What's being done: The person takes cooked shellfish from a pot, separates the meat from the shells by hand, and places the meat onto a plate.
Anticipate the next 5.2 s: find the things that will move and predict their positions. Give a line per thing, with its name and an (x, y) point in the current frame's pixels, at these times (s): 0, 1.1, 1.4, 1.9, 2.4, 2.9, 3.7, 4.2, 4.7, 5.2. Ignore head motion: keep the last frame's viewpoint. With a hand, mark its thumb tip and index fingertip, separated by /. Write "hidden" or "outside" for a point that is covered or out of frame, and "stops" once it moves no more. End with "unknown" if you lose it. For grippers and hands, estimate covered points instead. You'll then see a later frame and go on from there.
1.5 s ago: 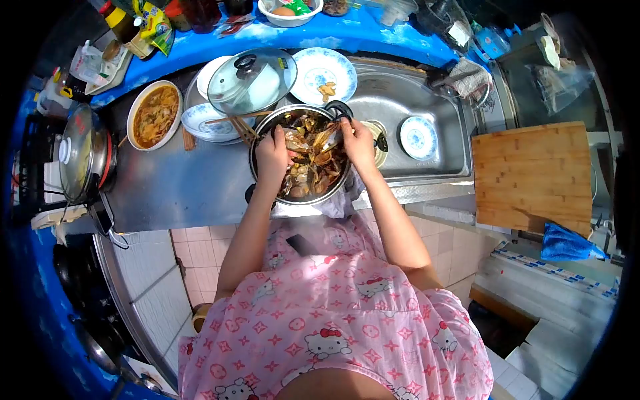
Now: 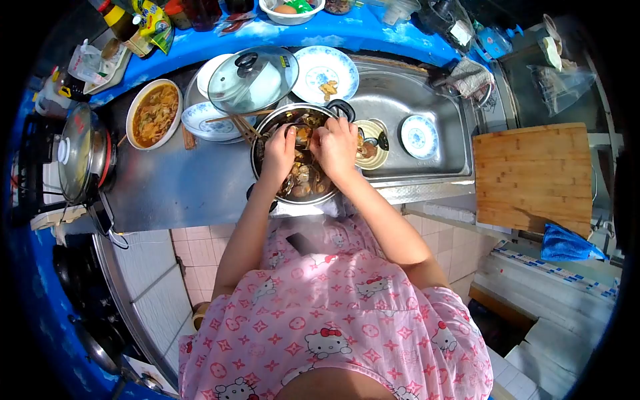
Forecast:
dark mussel shell with orange meat: (304, 134) (302, 134) (303, 136) (323, 136) (351, 127) (424, 119) (426, 131) (431, 135) (436, 142) (440, 128)
empty dark mussel half shell: hidden hidden (297, 134) (295, 132) (309, 130) (391, 123) (412, 96) (436, 110) (393, 103) hidden
orange mussel meat: hidden hidden hidden hidden (346, 126) (419, 118) (422, 129) (430, 133) (436, 136) (441, 124)
left hand: (292, 130)/(293, 129) (287, 124)/(291, 127) (286, 125)/(292, 129) (283, 121)/(290, 127) (296, 120)/(306, 128) (390, 118)/(386, 117) (419, 103)/(416, 89) (438, 116)/(441, 104) (394, 97)/(388, 90) (414, 112)/(409, 102)
right hand: (316, 142)/(320, 138) (317, 152)/(319, 144) (316, 148)/(320, 141) (336, 133)/(347, 137) (366, 121)/(362, 132) (436, 110)/(432, 126) (435, 137)/(424, 122) (424, 131)/(416, 130) (436, 134)/(426, 131) (450, 138)/(436, 116)

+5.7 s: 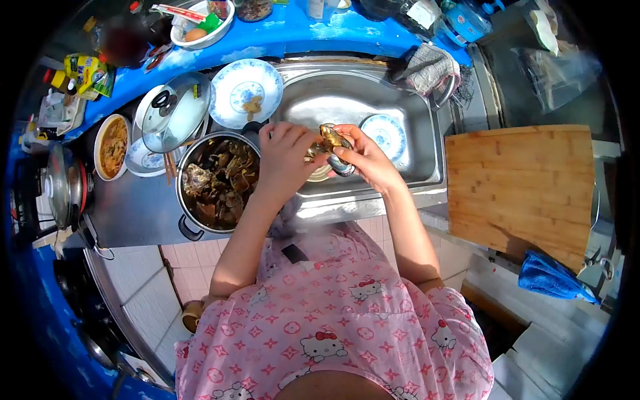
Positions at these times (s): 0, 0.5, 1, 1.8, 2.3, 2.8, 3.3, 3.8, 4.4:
dark mussel shell with orange meat: (337, 150) (332, 163) (328, 164) (301, 141) (298, 151) (298, 147) (288, 137) (300, 151) (287, 144)
orange mussel meat: (333, 139) (330, 152) (330, 154) (305, 130) (312, 139) (309, 136) (297, 135) (302, 145) (286, 136)
left hand: (320, 154)/(318, 140) (316, 151)/(313, 145) (316, 142)/(331, 142) (313, 132)/(316, 130) (308, 139)/(317, 135) (314, 141)/(319, 139) (304, 138)/(306, 136) (293, 123)/(314, 132) (265, 127)/(285, 124)
right hand: (336, 152)/(331, 130) (330, 158)/(323, 138) (328, 158)/(332, 143) (321, 139)/(324, 131) (327, 136)/(322, 138) (325, 142)/(319, 131) (339, 137)/(343, 133) (339, 136)/(339, 118) (302, 159)/(292, 151)

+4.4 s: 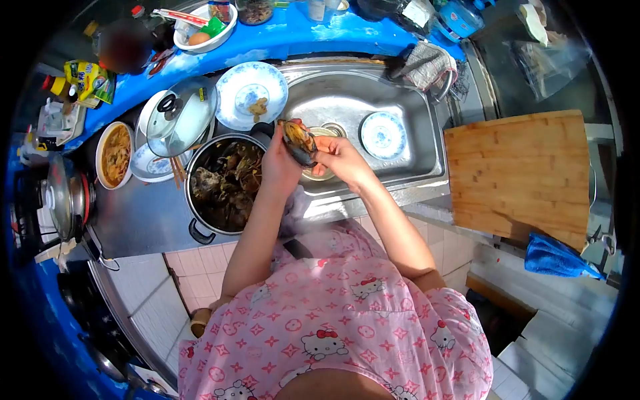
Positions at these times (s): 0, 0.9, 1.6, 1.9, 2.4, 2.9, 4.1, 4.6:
dark mussel shell with orange meat: (299, 142) (280, 142) (286, 145) (288, 146) (288, 139) (268, 119) (270, 102) (263, 87)
orange mussel meat: (298, 134) (279, 135) (285, 138) (287, 139) (284, 132) (266, 115) (265, 99) (255, 93)
left hand: (277, 126)/(296, 123) (256, 129)/(276, 124) (266, 131)/(284, 130) (267, 129)/(285, 126) (267, 125)/(285, 120) (247, 109)/(266, 101) (254, 99)/(267, 87) (254, 107)/(250, 102)
right hand: (315, 155)/(304, 149) (295, 152)/(286, 144) (296, 154)/(289, 155) (295, 153)/(288, 150) (292, 140)/(289, 145) (276, 119)/(274, 128) (267, 103)/(272, 109) (272, 90)/(278, 84)

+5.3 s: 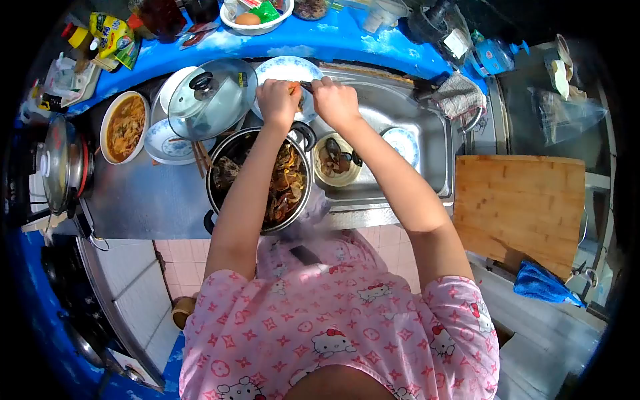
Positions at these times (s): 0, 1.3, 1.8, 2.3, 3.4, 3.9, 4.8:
dark mussel shell with orange meat: (306, 87) (347, 172) (347, 172) (347, 172) (347, 172) (347, 172) hidden
empty pale scallop half shell: hidden hidden hidden hidden (239, 179) (234, 187) (359, 158)
white and purple scallop shell: hidden hidden hidden hidden (262, 164) (286, 164) (382, 150)
round scallop meat: hidden hidden hidden hidden hidden (286, 169) (377, 153)
left hand: (297, 87)/(295, 85) (233, 183)/(235, 174) (235, 192)/(237, 185) (239, 193)/(241, 184) (236, 184)/(232, 189) (224, 172)/(235, 168) (356, 148)/(356, 139)
right hand: (320, 95)/(320, 91) (292, 179)/(291, 169) (283, 196)/(281, 184) (294, 188)/(287, 181) (253, 191)/(261, 172) (290, 164)/(275, 174) (396, 161)/(383, 158)

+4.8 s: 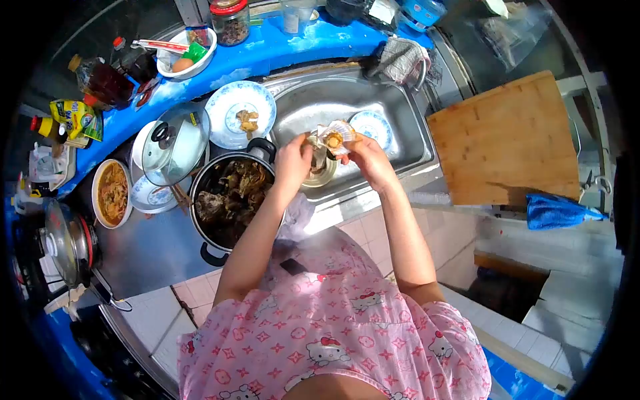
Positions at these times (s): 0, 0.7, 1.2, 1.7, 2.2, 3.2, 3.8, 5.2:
empty pale scallop half shell: (316, 151) (308, 147) (302, 144) hidden hidden hidden hidden hidden
white and purple scallop shell: (338, 136) (301, 130) (309, 127) (309, 138) (309, 148) stops
round scallop meat: (334, 141) (291, 139) (248, 119) (248, 126) stops
small pale clam shell: hidden hidden hidden hidden hidden hidden (221, 206) (238, 194)
left hand: (311, 143)/(310, 135) (291, 146)/(284, 128) (264, 123)/(256, 117) (224, 163)/(220, 154) (205, 209)/(205, 204) (199, 226)/(200, 219) (221, 218)/(213, 204) (231, 186)/(237, 187)
right hand: (347, 141)/(336, 143) (294, 134)/(286, 126) (312, 120)/(303, 117) (296, 157)/(293, 149) (257, 190)/(250, 180) (228, 192)/(234, 183) (229, 202)/(231, 195) (244, 187)/(244, 194)

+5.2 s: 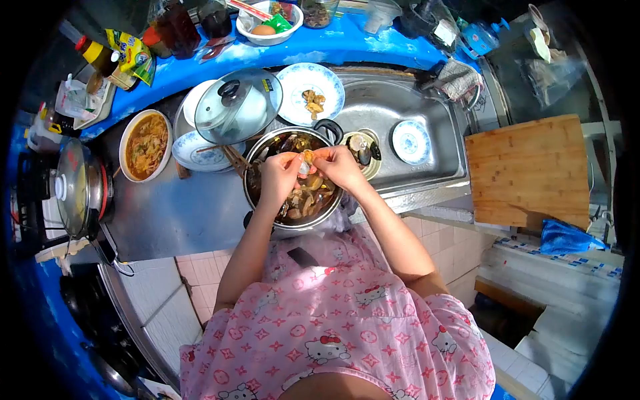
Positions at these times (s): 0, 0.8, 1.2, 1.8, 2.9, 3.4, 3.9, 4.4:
small pale clam shell: (305, 166) (315, 169) (314, 176) (318, 174) (357, 162) (370, 156) hidden hidden
small yellow clam meat: (308, 156) (315, 157) (316, 163) (309, 157) (307, 104) (301, 106) stops
left hand: (301, 156)/(305, 159) (312, 159)/(316, 161) (311, 166)/(314, 165) (312, 167)/(311, 157) (320, 111)/(313, 96) (279, 161)/(279, 154) (289, 177)/(289, 173) (285, 175)/(277, 179)
right hand: (313, 160)/(311, 168) (324, 163)/(317, 167) (321, 172)/(312, 167) (322, 167)/(318, 167) (364, 162)/(355, 155) (373, 152)/(369, 151) (357, 154)/(356, 148) (296, 187)/(300, 172)

